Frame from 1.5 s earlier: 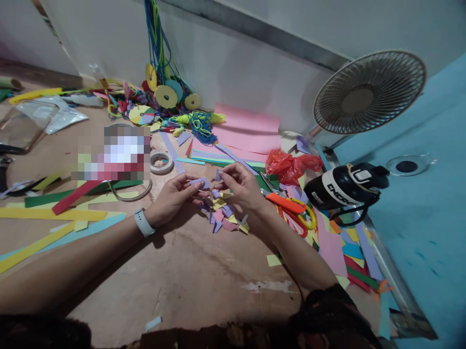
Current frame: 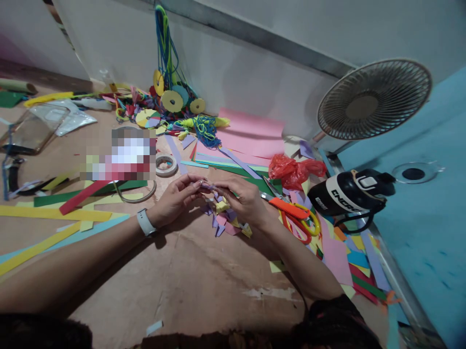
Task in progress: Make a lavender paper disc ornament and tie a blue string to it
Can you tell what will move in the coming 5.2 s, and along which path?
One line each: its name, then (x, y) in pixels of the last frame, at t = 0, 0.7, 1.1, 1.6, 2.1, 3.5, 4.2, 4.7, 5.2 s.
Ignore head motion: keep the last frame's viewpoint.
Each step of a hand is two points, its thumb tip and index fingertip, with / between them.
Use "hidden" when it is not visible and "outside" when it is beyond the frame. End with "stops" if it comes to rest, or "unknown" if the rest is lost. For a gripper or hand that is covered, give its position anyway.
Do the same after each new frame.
left hand: (204, 185)/(204, 181) (204, 186)/(207, 181) (204, 186)/(207, 181) (204, 186)/(203, 185) (207, 186)/(205, 190) (211, 191)/(214, 192) (208, 186)/(207, 190) (210, 192)/(208, 187) (209, 191)/(207, 185)
right hand: (218, 193)/(210, 188) (218, 192)/(209, 188) (219, 193)/(208, 188) (218, 194)/(206, 188) (217, 189)/(209, 186) (216, 188)/(212, 190) (230, 176)/(227, 177) (228, 192)/(231, 193) (225, 194)/(226, 195)

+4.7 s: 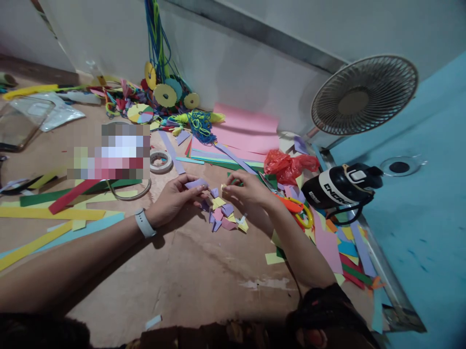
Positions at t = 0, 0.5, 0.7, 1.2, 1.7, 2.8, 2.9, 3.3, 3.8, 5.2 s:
left hand: (206, 188)/(204, 184) (205, 186)/(203, 181) (204, 184)/(200, 179) (204, 187)/(201, 183) (206, 192)/(205, 187) (209, 196)/(208, 193) (208, 195)/(208, 192) (208, 192)/(209, 191) (206, 190)/(208, 187) (203, 185)/(205, 184)
right hand: (224, 188)/(227, 189) (221, 189)/(222, 191) (213, 190)/(218, 189) (215, 182)/(216, 185) (213, 184)/(214, 178) (211, 185)/(216, 187) (211, 184)/(214, 186) (210, 184)/(213, 192) (209, 186)/(210, 192) (214, 189)/(212, 190)

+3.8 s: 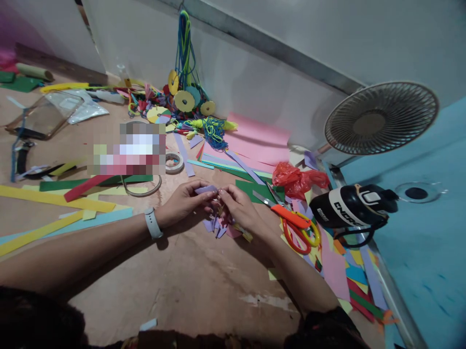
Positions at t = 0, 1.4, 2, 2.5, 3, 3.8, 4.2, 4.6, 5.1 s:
folded lavender paper piece: (207, 190) (207, 187) (208, 189) (208, 191) (207, 189) (212, 194) (216, 194) stops
right hand: (219, 190)/(218, 196) (223, 194)/(221, 194) (222, 189)/(223, 192) (223, 186)/(226, 183) (227, 190)/(221, 189) (232, 191)/(227, 195) (233, 196)/(225, 194) (231, 197)/(223, 194) (229, 201)/(221, 196)

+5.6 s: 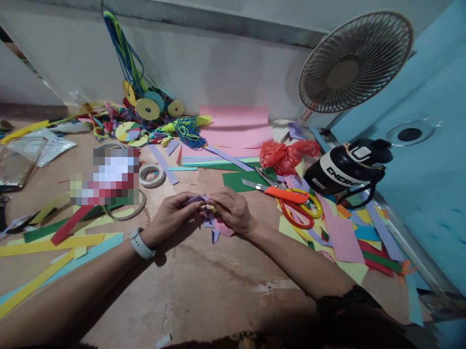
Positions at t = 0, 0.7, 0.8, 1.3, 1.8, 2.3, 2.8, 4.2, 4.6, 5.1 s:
folded lavender paper piece: (198, 200) (200, 201) (199, 201) (196, 200) (195, 201) (197, 201) (200, 202) (184, 190) (187, 196) (188, 197)
left hand: (205, 203)/(205, 201) (205, 206)/(207, 204) (205, 205)/(207, 204) (206, 204)/(205, 204) (205, 203)/(204, 205) (204, 205)/(204, 205) (205, 208)/(206, 211) (194, 197)/(194, 194) (199, 201)/(201, 199) (200, 203)/(201, 196)
right hand: (211, 205)/(203, 198) (213, 203)/(205, 197) (213, 205)/(205, 199) (209, 211)/(203, 203) (209, 209)/(204, 206) (212, 208)/(205, 203) (211, 204)/(205, 199) (205, 230)/(213, 240) (210, 202)/(208, 206) (212, 201)/(210, 201)

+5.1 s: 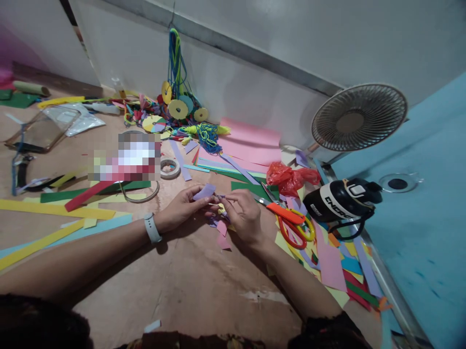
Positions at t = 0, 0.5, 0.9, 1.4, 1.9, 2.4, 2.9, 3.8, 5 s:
folded lavender paper piece: (205, 193) (205, 192) (207, 193) (215, 197) (215, 200) stops
left hand: (217, 199)/(217, 195) (217, 201)/(214, 196) (215, 197)/(216, 194) (215, 203)/(220, 200) (215, 204)/(220, 203) (215, 206)/(220, 205) (215, 207)/(219, 208) (218, 203)/(216, 209) (218, 205)/(216, 212)

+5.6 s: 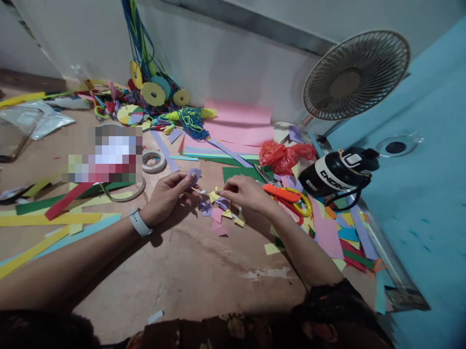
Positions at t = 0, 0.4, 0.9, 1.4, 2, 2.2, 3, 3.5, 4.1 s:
folded lavender paper piece: (194, 175) (196, 179) (205, 193) (206, 193) (205, 192) (207, 191) (207, 195) stops
left hand: (194, 177)/(197, 181) (198, 180)/(199, 186) (205, 195)/(208, 200) (205, 195)/(209, 199) (206, 194)/(208, 197) (205, 197)/(209, 198) (204, 199)/(211, 197) stops
right hand: (219, 193)/(227, 195) (219, 205)/(225, 205) (216, 187)/(220, 190) (213, 190)/(213, 192) (215, 191)/(205, 188) (217, 186)/(210, 182) (217, 187)/(212, 186) (220, 193)/(211, 190) (218, 192)/(211, 189)

